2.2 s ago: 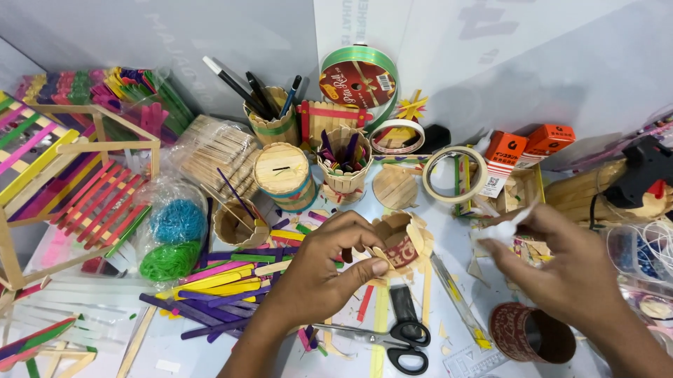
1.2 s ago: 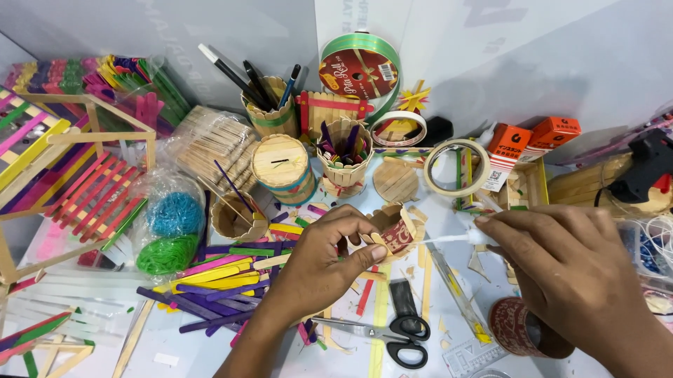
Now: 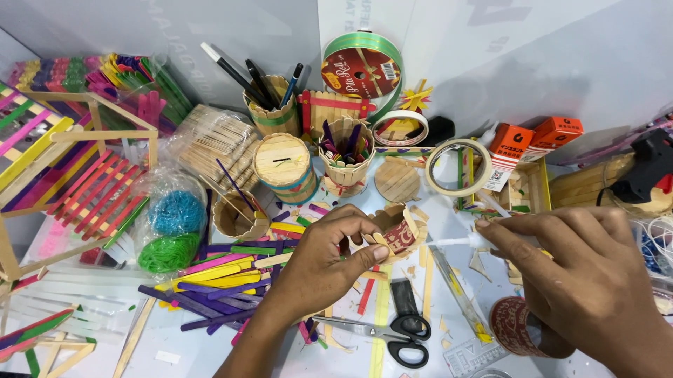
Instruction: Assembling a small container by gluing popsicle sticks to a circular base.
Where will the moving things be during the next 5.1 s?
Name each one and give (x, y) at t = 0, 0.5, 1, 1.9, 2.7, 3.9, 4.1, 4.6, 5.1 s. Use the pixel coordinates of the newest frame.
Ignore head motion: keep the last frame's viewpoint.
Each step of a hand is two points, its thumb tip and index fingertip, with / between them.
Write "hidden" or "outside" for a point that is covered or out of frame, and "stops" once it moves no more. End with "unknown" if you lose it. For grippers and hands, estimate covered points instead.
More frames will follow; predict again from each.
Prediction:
small popsicle-stick container with cardboard core: (395, 232) (395, 232) (395, 232) (396, 233) (395, 232) (403, 251) stops
small white glue bottle: (482, 240) (482, 242) (482, 242) (507, 218) (465, 223) hidden hidden hidden hidden
left hand: (388, 248)/(381, 246) (387, 249)/(381, 247) (388, 249)/(381, 247) (388, 250)/(382, 247) (387, 249)/(383, 246) (396, 265)/(398, 254) (398, 267)/(391, 263) (399, 269)/(390, 267) (401, 273)/(392, 268)
right hand: (528, 241)/(485, 227) (531, 241)/(484, 227) (532, 241)/(485, 227) (502, 236)/(507, 210) (469, 241)/(476, 213) (397, 279)/(391, 246) (396, 277)/(392, 255) (399, 275)/(388, 251) (398, 277)/(385, 253)

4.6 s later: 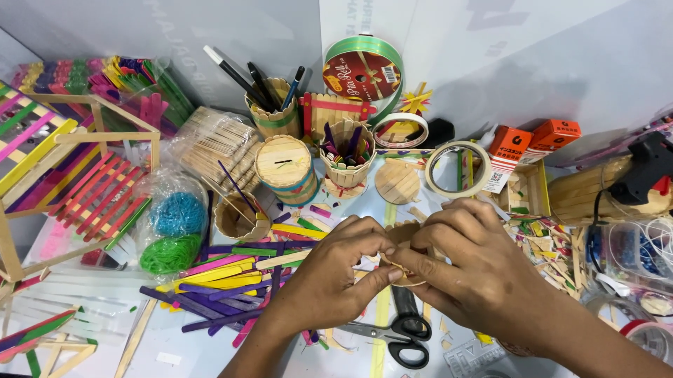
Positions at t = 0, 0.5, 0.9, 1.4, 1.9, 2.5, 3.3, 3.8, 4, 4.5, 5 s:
small popsicle-stick container with cardboard core: (406, 253) (405, 253) (405, 248) (430, 249) (435, 257) (432, 258) (425, 260) (432, 258) (432, 260) (429, 258) (415, 272)
left hand: (400, 269)/(391, 267) (402, 273)/(393, 269) (401, 268)/(390, 263) (409, 276)/(408, 265) (408, 280)/(408, 256) (411, 283)/(407, 261) (403, 281)/(399, 271) (385, 257)/(404, 233) (374, 254)/(385, 212) (386, 271)/(398, 220) (425, 339)/(407, 204)
right hand: (400, 275)/(389, 251) (399, 278)/(386, 253) (396, 271)/(384, 247) (413, 311)/(461, 207) (410, 300)/(461, 216) (406, 300)/(456, 218) (408, 306)/(435, 218) (421, 290)/(474, 232) (423, 291)/(474, 239) (412, 290)/(459, 229) (401, 322)/(431, 235)

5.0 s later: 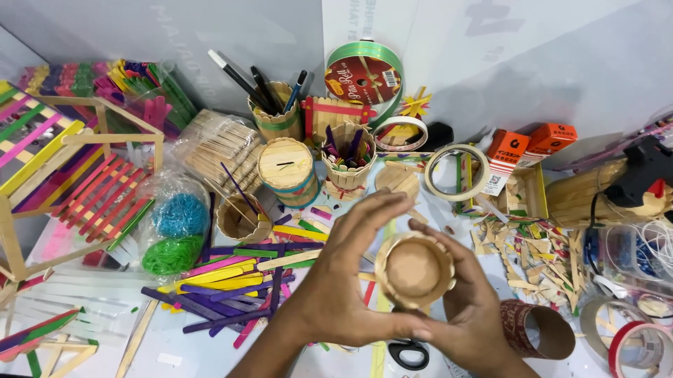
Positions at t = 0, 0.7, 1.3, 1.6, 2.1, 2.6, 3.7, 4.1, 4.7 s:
small popsicle-stick container with cardboard core: (415, 270) (406, 287) (404, 281) (398, 265) (396, 239) (354, 211) (368, 221) (377, 231) (395, 245)
short plain popsicle stick piece: hidden hidden hidden hidden hidden hidden (409, 262) (419, 263) (426, 268)
left hand: (426, 333)/(408, 203) (433, 322)/(430, 257) (432, 313)/(423, 245) (435, 309)/(416, 229) (409, 266)/(404, 204) (368, 232)/(366, 178) (369, 249)/(376, 194) (373, 252)/(392, 201) (391, 264)/(409, 213)
right hand: (402, 319)/(432, 233) (397, 322)/(424, 232) (400, 314)/(420, 238) (402, 307)/(418, 234) (406, 288)/(424, 227) (431, 263)/(425, 256) (414, 273)/(422, 275) (426, 274)/(424, 270) (439, 271)/(431, 258)

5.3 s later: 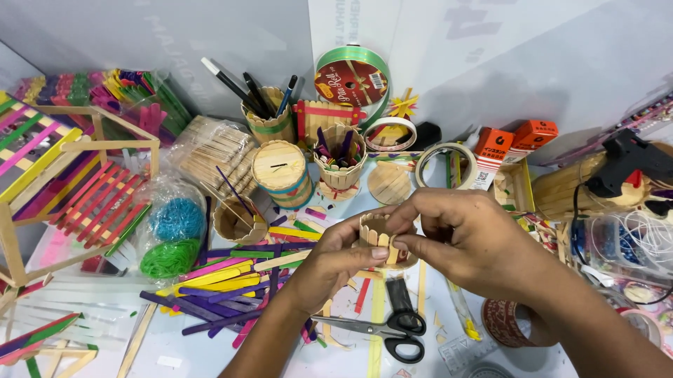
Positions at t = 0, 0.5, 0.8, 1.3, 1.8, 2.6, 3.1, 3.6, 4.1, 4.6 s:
small popsicle-stick container with cardboard core: (385, 239) (384, 239) (381, 240) (380, 237) (387, 238) (396, 251) (394, 254) (390, 256) stops
left hand: (383, 256)/(400, 211) (386, 256)/(400, 211) (387, 258)/(398, 210) (382, 253)/(393, 210) (378, 250)/(391, 197) (403, 275)/(402, 232) (402, 273)/(401, 225) (396, 268)/(392, 203) (397, 274)/(397, 206) (396, 267)/(393, 199)
right hand: (397, 243)/(394, 235) (395, 243)/(392, 237) (392, 246)/(393, 240) (389, 267)/(386, 229) (395, 267)/(389, 236) (414, 280)/(407, 239) (410, 284)/(404, 240) (399, 287)/(391, 255) (396, 283)/(383, 258) (398, 278)/(385, 256)

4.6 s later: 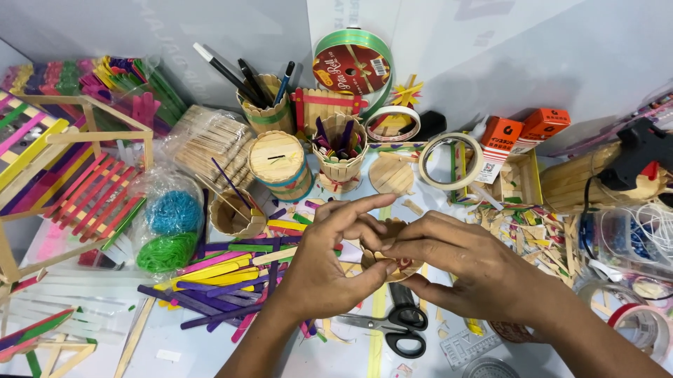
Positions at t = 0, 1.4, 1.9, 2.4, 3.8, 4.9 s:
small popsicle-stick container with cardboard core: (389, 250) (386, 249) (373, 231) (381, 236) (377, 232) (376, 232)
small white glue bottle: hidden hidden (457, 217) (458, 218) (478, 226) (464, 233)
left hand: (397, 265)/(394, 194) (388, 264)/(389, 197) (374, 244)/(360, 181) (377, 255)/(366, 194) (378, 247)/(366, 181) (380, 248)/(369, 183)
right hand: (399, 276)/(385, 254) (401, 287)/(388, 249) (471, 231)/(488, 206) (460, 227)/(472, 220) (502, 225)/(473, 208) (491, 224)/(461, 214)

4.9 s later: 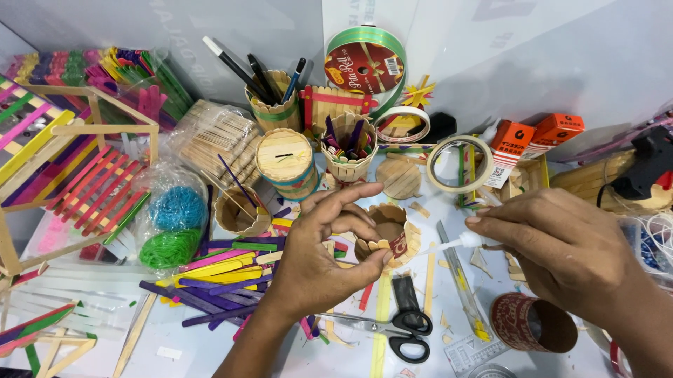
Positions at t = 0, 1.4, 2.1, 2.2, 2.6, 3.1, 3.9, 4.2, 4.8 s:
small popsicle-stick container with cardboard core: (386, 235) (387, 237) (383, 232) (384, 233) (386, 236) (387, 238) (396, 256) stops
small white glue bottle: (476, 239) (480, 240) (512, 208) (504, 211) (472, 222) (473, 222) hidden hidden hidden
left hand: (389, 252)/(380, 185) (390, 255)/(383, 187) (384, 246)/(378, 186) (385, 248)/(377, 184) (387, 249)/(380, 187) (387, 253)/(383, 189) (398, 272)/(395, 197) (399, 273)/(396, 198) (397, 274)/(400, 220)
right hand: (505, 231)/(474, 220) (511, 229)/(478, 221) (506, 227)/(512, 200) (492, 225)/(503, 210) (469, 233)/(483, 216) (467, 232)/(485, 214) (392, 283)/(394, 244) (397, 281)/(395, 252) (400, 288)/(391, 255)

